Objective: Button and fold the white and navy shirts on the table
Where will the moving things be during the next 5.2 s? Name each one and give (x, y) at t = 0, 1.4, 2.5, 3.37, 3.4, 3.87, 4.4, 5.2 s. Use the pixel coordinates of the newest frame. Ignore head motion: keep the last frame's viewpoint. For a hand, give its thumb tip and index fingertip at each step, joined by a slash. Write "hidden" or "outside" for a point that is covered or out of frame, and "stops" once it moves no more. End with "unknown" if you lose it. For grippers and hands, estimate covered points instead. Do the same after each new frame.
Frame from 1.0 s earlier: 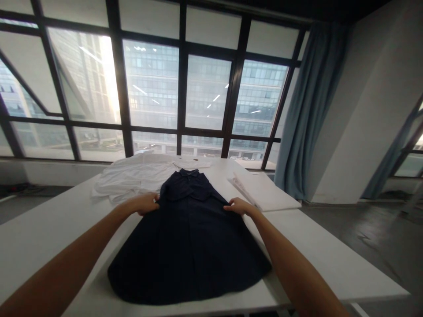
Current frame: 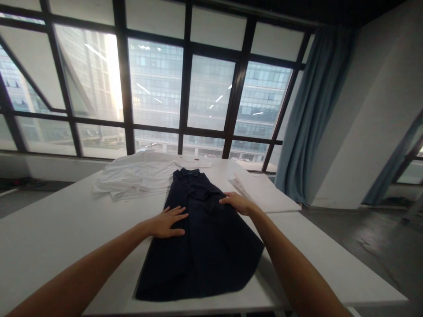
navy shirt: (197, 233) (189, 230) (191, 217) (191, 211) (191, 211) (190, 203) (190, 216) (191, 212)
left hand: (184, 234)/(189, 215) (190, 227)/(193, 221) (183, 194)/(182, 188) (178, 176)/(175, 179) (179, 176)/(175, 179) (180, 157)/(177, 156) (177, 202)/(179, 196) (170, 209)/(172, 212)
right hand: (218, 202)/(216, 200) (196, 215)/(193, 213) (200, 192)/(200, 187) (203, 181)/(203, 179) (203, 181)/(203, 180) (205, 164)/(207, 159) (212, 196)/(207, 192) (218, 210)/(212, 215)

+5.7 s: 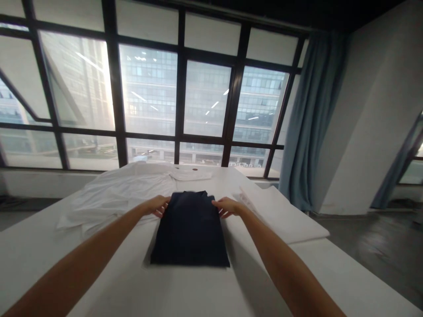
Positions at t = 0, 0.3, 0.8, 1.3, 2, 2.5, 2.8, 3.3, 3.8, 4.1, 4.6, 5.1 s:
navy shirt: (191, 227) (190, 226) (191, 221) (190, 230) (192, 232) (201, 230) (212, 227) (243, 193) (276, 214) (280, 214) stops
left hand: (177, 194)/(172, 206) (182, 196)/(175, 201) (176, 196)/(175, 192) (188, 256)/(192, 236) (179, 247)/(177, 229) (189, 251)/(182, 233) (188, 240)/(185, 223) (185, 223)/(188, 216) (185, 222)/(188, 216) (184, 219)/(186, 214) (166, 200)/(165, 201) unknown
right hand: (209, 200)/(214, 208) (208, 203)/(210, 203) (210, 202)/(214, 200) (195, 244)/(196, 229) (206, 245)/(205, 228) (219, 224)/(224, 223) (236, 215)/(237, 210) (257, 171)/(256, 171) (271, 201)/(276, 200) (242, 208)/(247, 199) (230, 208)/(233, 201) (221, 218)/(222, 212)

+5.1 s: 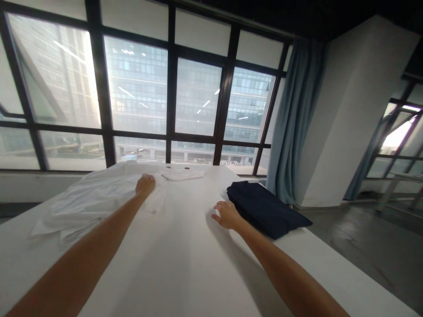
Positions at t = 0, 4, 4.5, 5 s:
white button-up shirt: hidden (168, 244) (173, 250) (183, 233)
right hand: (212, 215)/(213, 208) (261, 183)/(259, 179) (201, 265)/(194, 233) (220, 230)/(218, 231)

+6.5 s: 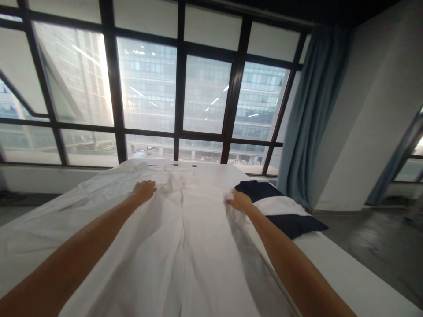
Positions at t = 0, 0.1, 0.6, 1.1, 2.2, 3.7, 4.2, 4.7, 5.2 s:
left hand: (155, 192)/(156, 191) (157, 194)/(158, 193) (180, 193)/(176, 196) (175, 201)/(176, 198) unknown
right hand: (227, 203)/(231, 197) (228, 205)/(231, 198) (191, 189)/(196, 195) (200, 205)/(199, 188) (194, 191)/(202, 198) (185, 204)/(184, 205) (189, 205)/(186, 204) (199, 198)/(201, 195) (203, 197)/(202, 193)

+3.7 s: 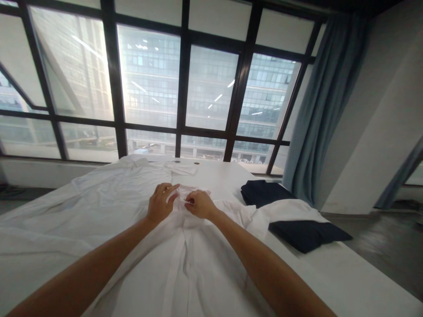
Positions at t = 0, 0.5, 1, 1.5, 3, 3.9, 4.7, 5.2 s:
white button-up shirt: (184, 262) (184, 265) (184, 260) (184, 258) (185, 260) (184, 257) (184, 258) (182, 251)
left hand: (176, 194)/(180, 186) (174, 192)/(176, 192) (175, 199)/(171, 202) (172, 198)/(170, 198) (186, 199)/(181, 201) (173, 198)/(171, 195) (146, 197)/(144, 197) (136, 189)/(135, 189)
right hand: (187, 205)/(186, 206) (191, 207)/(188, 205) (203, 199)/(204, 195) (207, 197)/(206, 193) (207, 193)/(205, 195) (206, 193)/(205, 191) (226, 198)/(230, 198) (230, 191)/(235, 189)

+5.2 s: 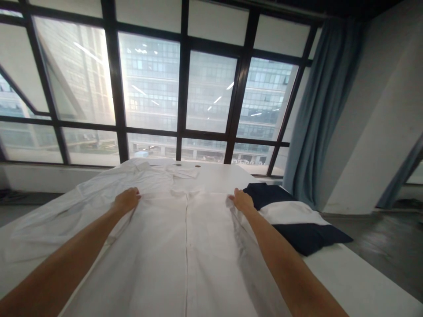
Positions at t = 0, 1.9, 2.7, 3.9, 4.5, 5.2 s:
white button-up shirt: (186, 255) (196, 280) (196, 284) (196, 289) (194, 300) outside
right hand: (232, 195)/(237, 193) (197, 223)/(200, 227) (196, 228)/(196, 233) (197, 228)/(197, 234) (195, 246)/(197, 242) (202, 271)/(206, 286)

